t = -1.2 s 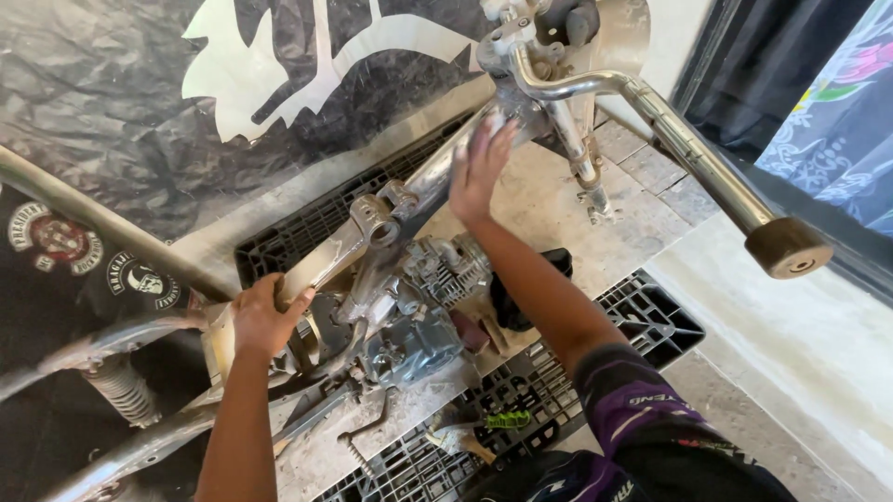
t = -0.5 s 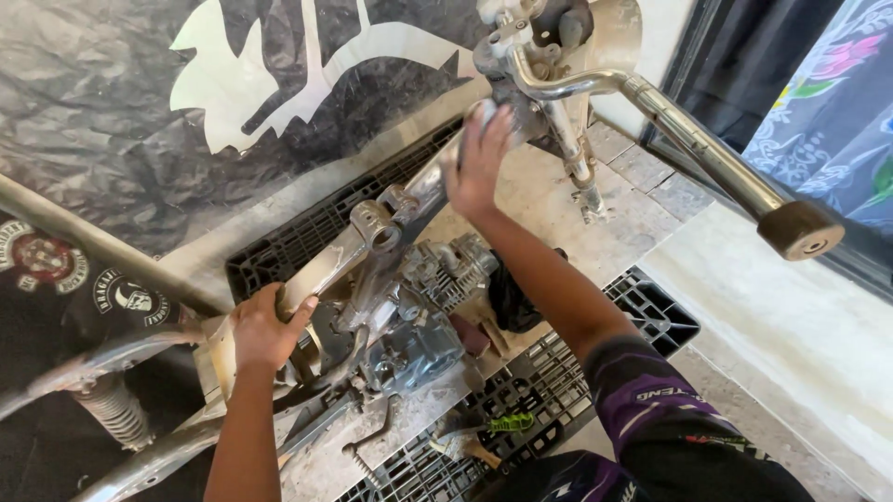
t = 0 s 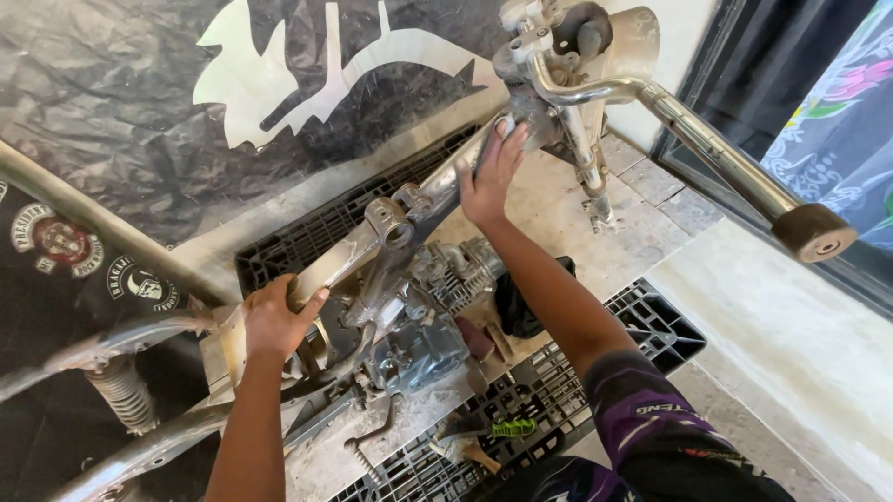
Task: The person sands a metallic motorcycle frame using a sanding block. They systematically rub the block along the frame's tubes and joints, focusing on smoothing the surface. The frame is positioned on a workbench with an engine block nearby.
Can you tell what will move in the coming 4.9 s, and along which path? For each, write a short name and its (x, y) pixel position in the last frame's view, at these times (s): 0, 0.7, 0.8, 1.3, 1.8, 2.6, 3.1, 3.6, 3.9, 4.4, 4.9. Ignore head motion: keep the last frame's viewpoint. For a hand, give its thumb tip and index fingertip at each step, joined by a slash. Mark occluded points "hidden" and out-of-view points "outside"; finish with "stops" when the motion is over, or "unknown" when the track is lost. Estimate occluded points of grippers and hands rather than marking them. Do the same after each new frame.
small sanding block: (502, 132) (532, 132) (537, 126) (523, 126) (463, 150) hidden hidden hidden hidden hidden (514, 131)
left hand: (324, 294)/(292, 282) (344, 277)/(310, 243) (373, 257)/(341, 215) (404, 217)/(381, 191) (380, 198)/(374, 191) (373, 194)/(373, 202) (374, 196)/(376, 201) (376, 199)/(378, 203) (369, 195)/(374, 200) (365, 196)/(368, 202) (361, 194)/(362, 198)
right hand: (454, 158)/(501, 121) (499, 127)/(545, 112) (484, 135)/(539, 117) (472, 127)/(524, 113) (437, 176)/(446, 138) (442, 141)/(453, 137) (426, 167)/(439, 160) (448, 147)/(451, 141) (464, 130)/(472, 123) (460, 129)/(461, 118) (494, 152)/(507, 124)

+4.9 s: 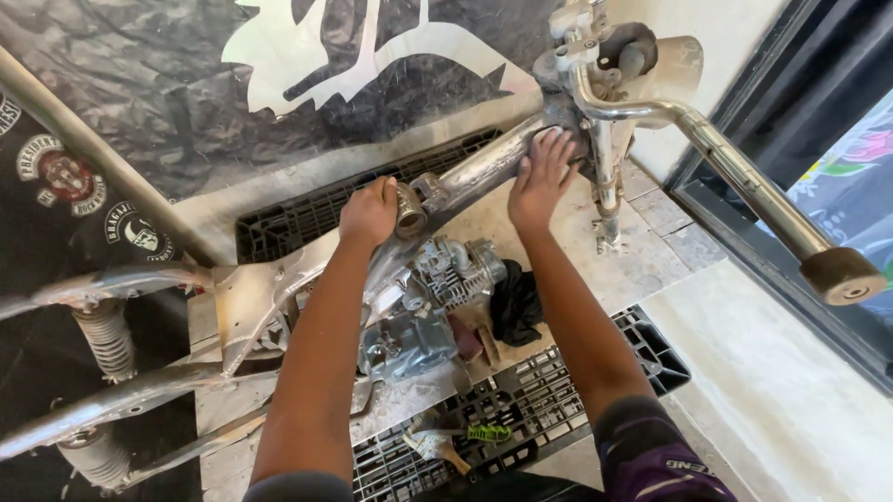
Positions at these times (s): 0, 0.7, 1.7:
small sanding block: (548, 141) (507, 161) (568, 143)
right hand: (526, 158)/(543, 133) (480, 170)/(516, 145) (528, 138)/(579, 133)

